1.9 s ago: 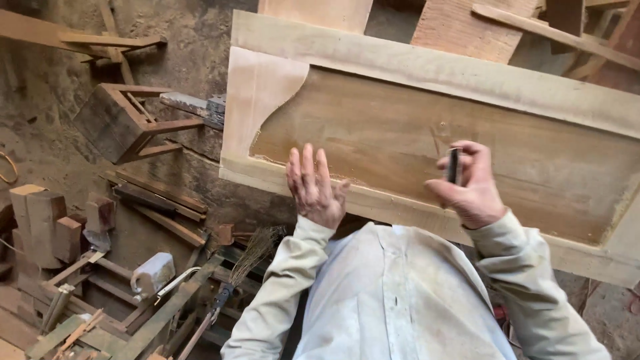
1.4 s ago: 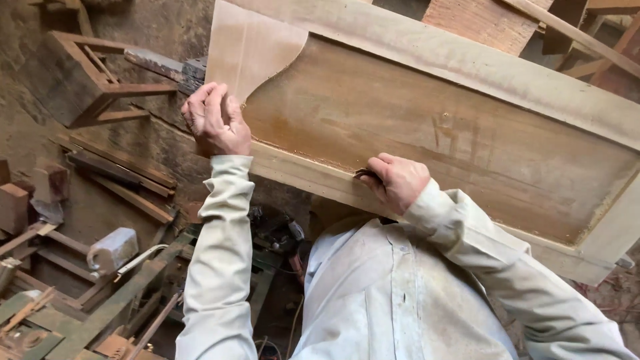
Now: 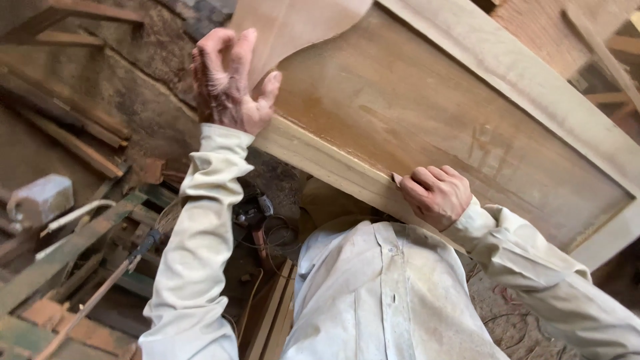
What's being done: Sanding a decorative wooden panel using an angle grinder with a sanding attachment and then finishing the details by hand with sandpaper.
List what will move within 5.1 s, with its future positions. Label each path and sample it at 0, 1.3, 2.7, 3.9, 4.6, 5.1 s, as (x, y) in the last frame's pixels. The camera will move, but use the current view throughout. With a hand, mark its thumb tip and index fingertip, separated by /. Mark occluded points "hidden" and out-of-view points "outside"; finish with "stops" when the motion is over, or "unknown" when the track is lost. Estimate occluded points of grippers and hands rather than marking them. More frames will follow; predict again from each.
folded dark sandpaper piece: (398, 181) (305, 124) (415, 248) (487, 267) (382, 207) (368, 182)
left hand: (277, 69)/(252, 28) (228, 68)/(202, 29) (398, 229)/(398, 228) (462, 262)/(470, 256) (378, 194)/(398, 147) (349, 194)/(358, 181)
right hand: (401, 180)/(401, 180) (308, 125)/(303, 120) (405, 250)/(410, 234) (493, 271)/(500, 263) (371, 231)/(404, 194) (355, 180)/(367, 173)

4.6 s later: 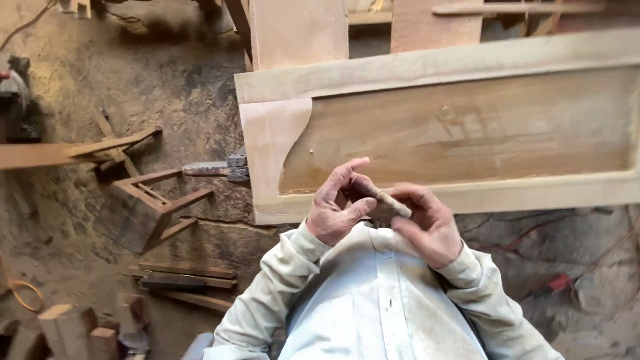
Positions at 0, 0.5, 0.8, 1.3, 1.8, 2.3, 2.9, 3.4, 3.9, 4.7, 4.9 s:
folded dark sandpaper piece: (386, 205) (364, 195) (342, 157) (271, 191) (324, 190) (354, 185) (337, 187) (390, 178) (425, 180) (464, 176) (392, 183)
left hand: (376, 199)/(366, 161) (359, 211)/(359, 199) (344, 176)/(342, 152) (272, 196)/(272, 192) (315, 188)/(310, 192) (348, 179)/(348, 182) (336, 182)/(329, 185) (380, 178)/(374, 177) (420, 183)/(411, 177) (454, 181)/(449, 174) (399, 187)/(393, 182)
right hand: (392, 227)/(396, 187) (352, 199)/(357, 189) (352, 160)/(355, 180) (463, 179)/(466, 184) (465, 173)/(468, 176) (465, 170)/(466, 175) (465, 169)/(466, 175) (465, 171)/(466, 173) (474, 174)/(474, 170) (491, 182)/(497, 172) (495, 184)/(501, 172)

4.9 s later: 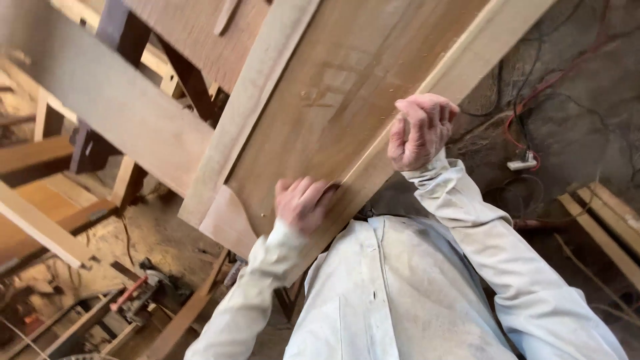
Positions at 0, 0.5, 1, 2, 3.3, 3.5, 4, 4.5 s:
folded dark sandpaper piece: (331, 189) (310, 213) (354, 161) (420, 81) outside (391, 114) (361, 161) (341, 179)
left hand: (339, 187)/(331, 187) (322, 210)/(313, 211) (357, 168)/(349, 167) (430, 78)/(419, 81) outside (397, 113)/(384, 122) (357, 166)/(346, 176) (344, 178)/(330, 185)
right hand: (399, 121)/(397, 102) (399, 120)/(396, 102) (403, 120)/(406, 103) (473, 57)/(484, 42) (491, 37)/(502, 29) (506, 33)/(526, 39) (526, 4)/(518, 5) (525, 6)/(520, 14)

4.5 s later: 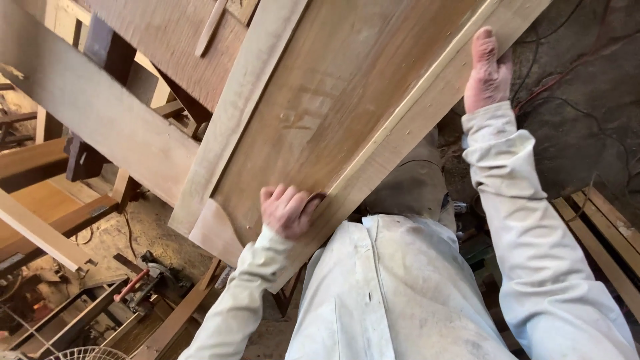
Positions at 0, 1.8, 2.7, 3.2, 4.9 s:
folded dark sandpaper piece: (315, 199) outside (468, 11) outside (239, 140)
left hand: (317, 198)/(305, 204) outside (469, 25)/(450, 30) outside (242, 144)/(235, 137)
right hand: (490, 35)/(493, 35) (461, 54)/(463, 46) (458, 50)/(469, 53) (506, 37)/(519, 12) outside

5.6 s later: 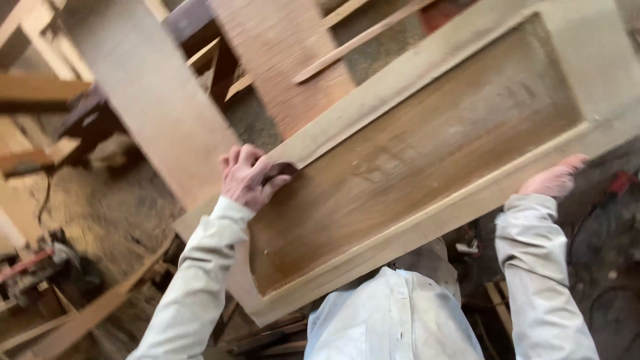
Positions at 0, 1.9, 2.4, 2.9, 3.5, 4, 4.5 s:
folded dark sandpaper piece: (282, 170) (243, 208) (253, 258) (255, 261) (406, 187) (590, 96) (544, 23)
left hand: (289, 179)/(272, 169) (252, 212)/(244, 214) (262, 256)/(249, 245) (263, 260)/(249, 251) (499, 195)/(510, 162) (404, 106)/(394, 87) (399, 106)/(393, 84)

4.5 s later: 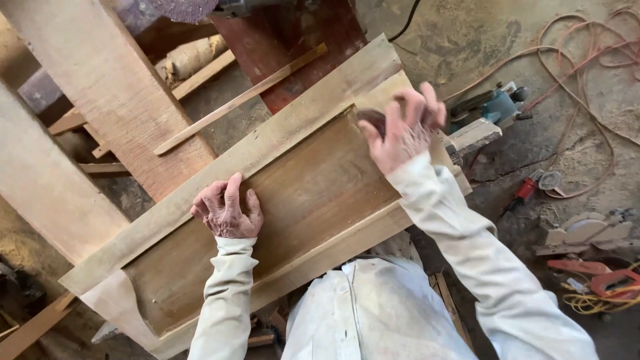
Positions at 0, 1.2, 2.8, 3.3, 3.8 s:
folded dark sandpaper piece: (372, 120) (291, 206) outside hidden hidden
left hand: (250, 191)/(239, 176) (294, 242)/(285, 211) outside outside (377, 299)/(384, 302)
right hand: (357, 123)/(390, 117) (289, 166)/(296, 173) unknown

